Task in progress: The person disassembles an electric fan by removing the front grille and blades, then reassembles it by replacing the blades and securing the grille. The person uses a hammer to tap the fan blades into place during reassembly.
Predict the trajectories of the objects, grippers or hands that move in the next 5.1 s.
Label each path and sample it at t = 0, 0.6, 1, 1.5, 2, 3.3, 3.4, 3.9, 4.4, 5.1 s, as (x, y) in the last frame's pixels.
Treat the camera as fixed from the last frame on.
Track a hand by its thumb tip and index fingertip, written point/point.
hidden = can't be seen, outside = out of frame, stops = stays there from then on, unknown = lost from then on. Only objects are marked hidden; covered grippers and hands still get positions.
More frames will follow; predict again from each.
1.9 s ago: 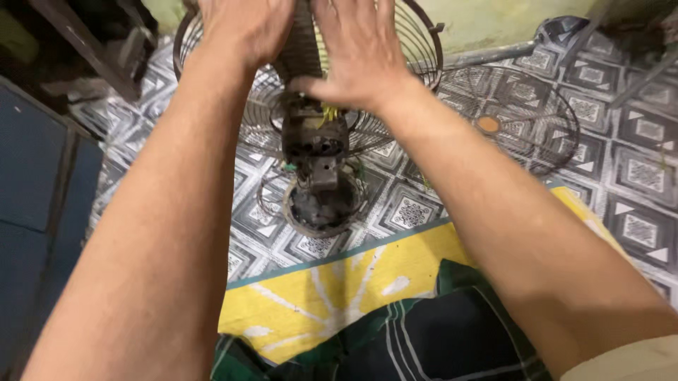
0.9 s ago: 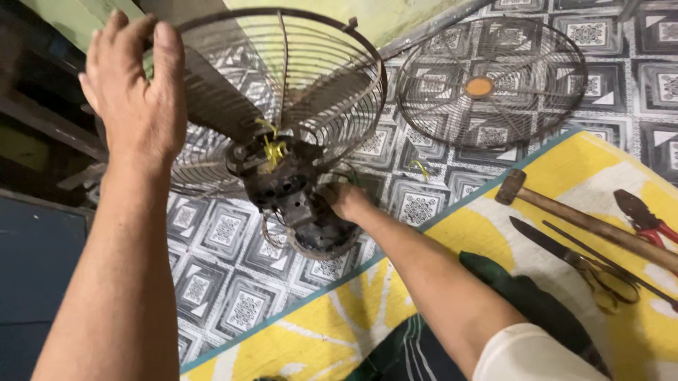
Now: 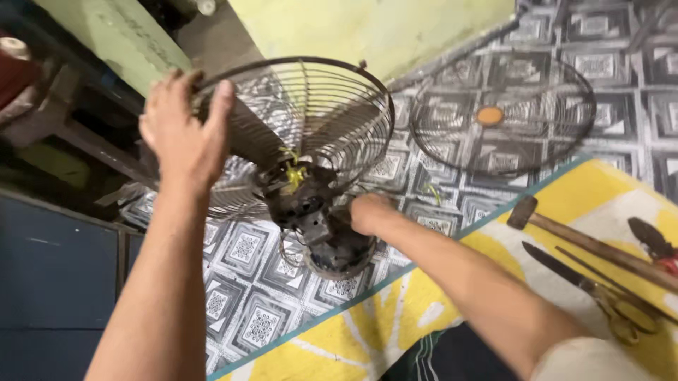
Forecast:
old metal table fan: (299, 185) (288, 182) (279, 182) (277, 186) (276, 188) (275, 191) (276, 191) (287, 183) (275, 192) (276, 191)
left hand: (232, 92)/(198, 74) (247, 106)/(188, 70) (249, 110)/(189, 78) (247, 113)/(189, 82) (250, 117)/(190, 86) (248, 143)/(176, 86) (246, 142)/(176, 90) (268, 241)/(242, 225) (310, 229)/(269, 207) (329, 230)/(280, 208)
right hand: (359, 221)/(362, 219) (284, 210)/(285, 158) (294, 163)/(297, 154) (331, 169)/(336, 164) (306, 175)/(311, 149) (272, 125)/(237, 58) (275, 127)/(242, 58) (279, 128)/(256, 51) (277, 131)/(251, 60) (275, 125)/(250, 51)

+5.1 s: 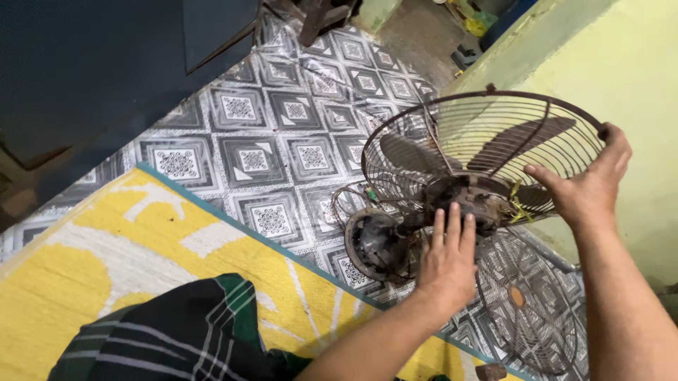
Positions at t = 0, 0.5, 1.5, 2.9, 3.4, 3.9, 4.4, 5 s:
old metal table fan: (466, 197) (470, 201) (495, 201) (488, 206) (471, 197) (474, 192) (494, 199) (486, 198)
left hand: (474, 267)/(466, 213) (485, 266)/(468, 207) (500, 198)/(509, 192) (473, 194)/(476, 187) (425, 236)/(421, 220) (485, 210)/(490, 172) (492, 198)/(505, 192) (493, 194)/(502, 191)
right hand: (528, 170)/(607, 132) (531, 173)/(613, 136) (547, 189)/(639, 155) (562, 171)/(600, 164) (547, 146)/(586, 139) (526, 145)/(565, 106) (540, 150)/(588, 122) (537, 149)/(578, 126)

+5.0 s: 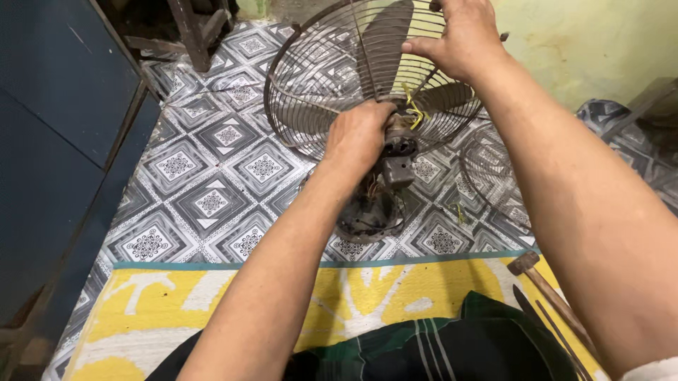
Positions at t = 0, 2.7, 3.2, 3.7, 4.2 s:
old metal table fan: (386, 122) (379, 127) (379, 118) (382, 110) (389, 107)
left hand: (382, 115)/(393, 107) (381, 102)/(386, 93) (372, 105)/(382, 93) (386, 118)/(391, 95) (389, 55)/outside
right hand: (405, 44)/outside (495, 168)/(519, 116) (468, 174)/(487, 125) (409, 125)/(424, 80) (386, 145)/(412, 95)

